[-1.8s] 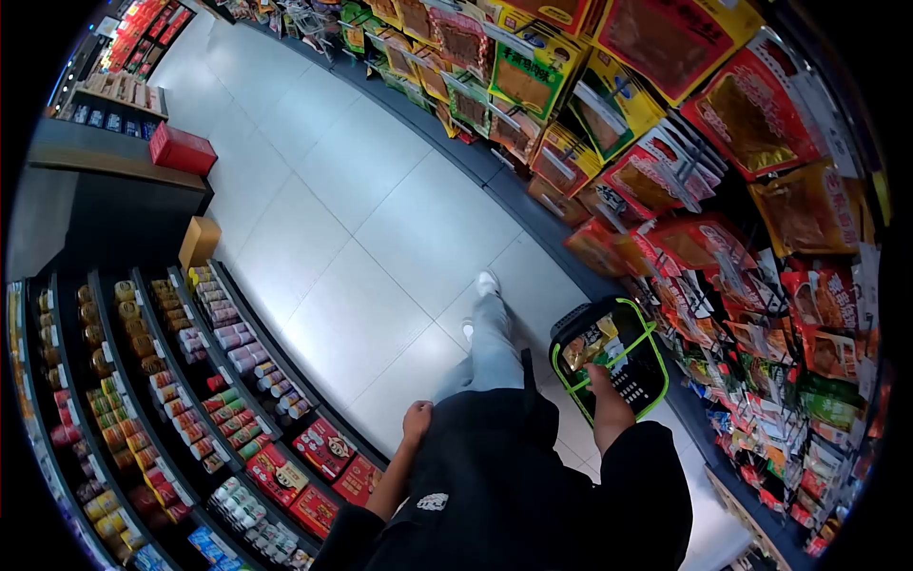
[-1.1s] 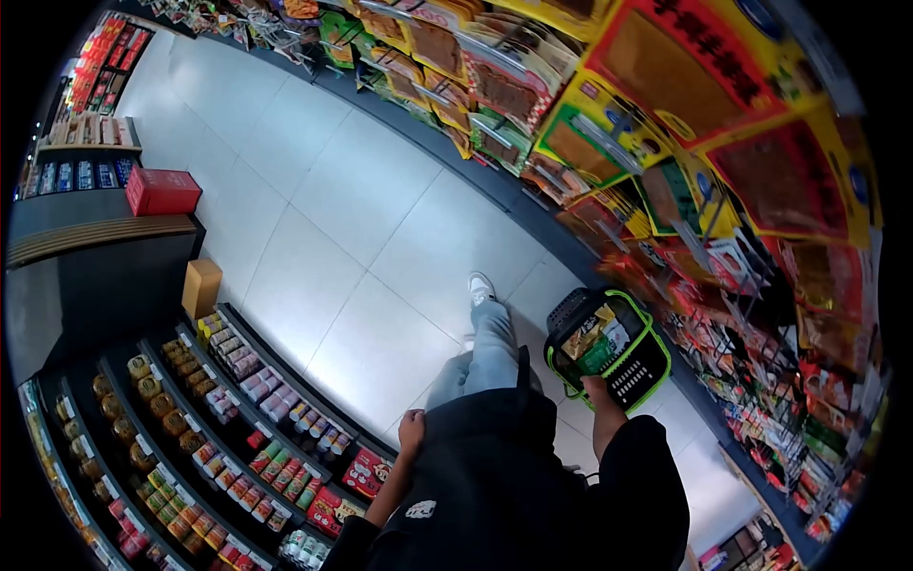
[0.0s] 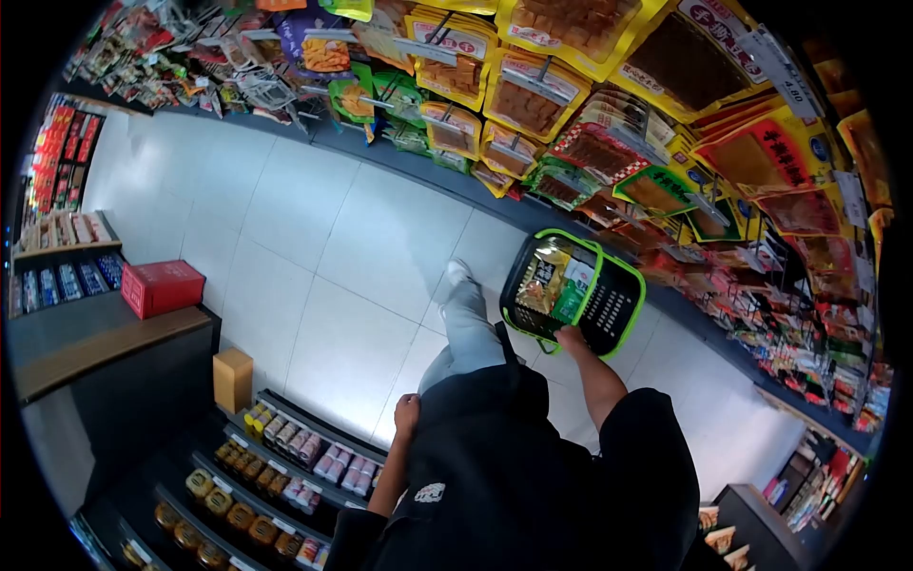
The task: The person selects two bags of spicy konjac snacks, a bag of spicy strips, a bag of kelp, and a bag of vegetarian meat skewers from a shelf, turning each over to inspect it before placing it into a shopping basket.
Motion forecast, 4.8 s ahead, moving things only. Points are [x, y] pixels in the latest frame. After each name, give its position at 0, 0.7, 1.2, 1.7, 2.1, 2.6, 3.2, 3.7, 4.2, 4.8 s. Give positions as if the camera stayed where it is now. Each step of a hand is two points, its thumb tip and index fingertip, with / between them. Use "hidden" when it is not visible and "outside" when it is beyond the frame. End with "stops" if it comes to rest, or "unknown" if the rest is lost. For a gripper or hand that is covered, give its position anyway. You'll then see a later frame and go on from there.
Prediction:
black shopping basket with green rim: [573, 293] [527, 259] [517, 252] [513, 244] stops
red and white bag of vegetarian meat skewers: [595, 153] [595, 153] [595, 153] [595, 153] [595, 153] [588, 152] [561, 193] [419, 148] [234, 78] [221, 84]
left hand: [415, 395]/[416, 394] [335, 283]/[337, 287] [318, 236]/[322, 239] [342, 235]/[349, 236] [358, 231]/[364, 229] [375, 246]/[380, 245] [356, 237]/[359, 238] [329, 132]/[353, 146] [198, 91]/[212, 92] [179, 98]/[194, 99]
right hand: [554, 333]/[560, 338] [488, 293]/[501, 298] [439, 273]/[444, 277] [482, 226]/[494, 226] [617, 171]/[635, 178] [614, 171]/[612, 180] [596, 216]/[588, 211] [461, 162]/[461, 162] [239, 120]/[251, 110] [228, 149]/[239, 147]

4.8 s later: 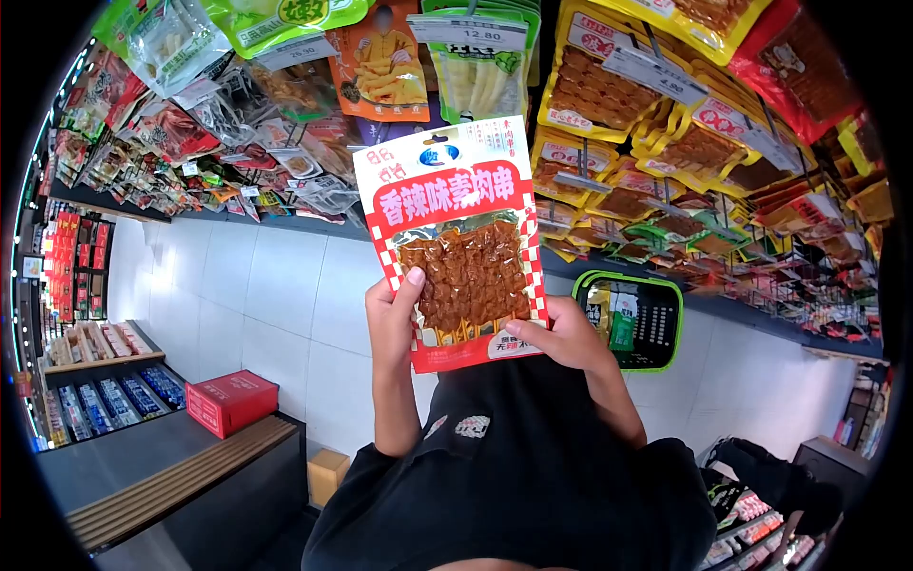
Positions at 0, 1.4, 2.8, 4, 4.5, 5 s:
red and white bag of vegetarian meat skewers: [455, 246] [513, 220] [489, 217] [497, 222] [467, 230] [472, 259]
left hand: [417, 268]/[430, 267] [484, 305]/[480, 301] [555, 317]/[530, 264] [480, 299]/[476, 264] [450, 305]/[442, 272] [413, 298]/[412, 274]
right hand: [512, 327]/[508, 319] [555, 308]/[547, 297] [536, 327]/[541, 283] [524, 312]/[520, 293] [489, 313]/[486, 294] [473, 323]/[476, 307]

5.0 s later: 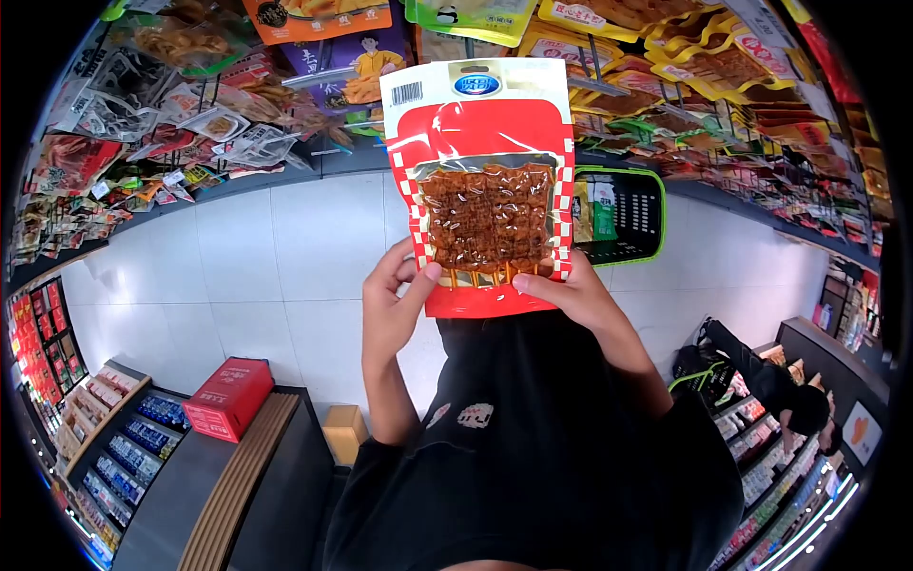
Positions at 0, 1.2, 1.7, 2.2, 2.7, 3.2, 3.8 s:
red and white bag of vegetarian meat skewers: [482, 190] [601, 237] [608, 226] [606, 210] stops
left hand: [439, 267]/[426, 233] [651, 257]/[643, 249] [563, 271]/[558, 266] [520, 285]/[500, 281] [546, 294]/[530, 287] [505, 294]/[498, 278] [507, 271]/[498, 268]
right hand: [523, 282]/[517, 257] [672, 266]/[658, 259] [640, 239]/[637, 236] [620, 231]/[624, 226] [636, 247]/[631, 247] [757, 116]/[779, 115] [759, 104]/[766, 107]

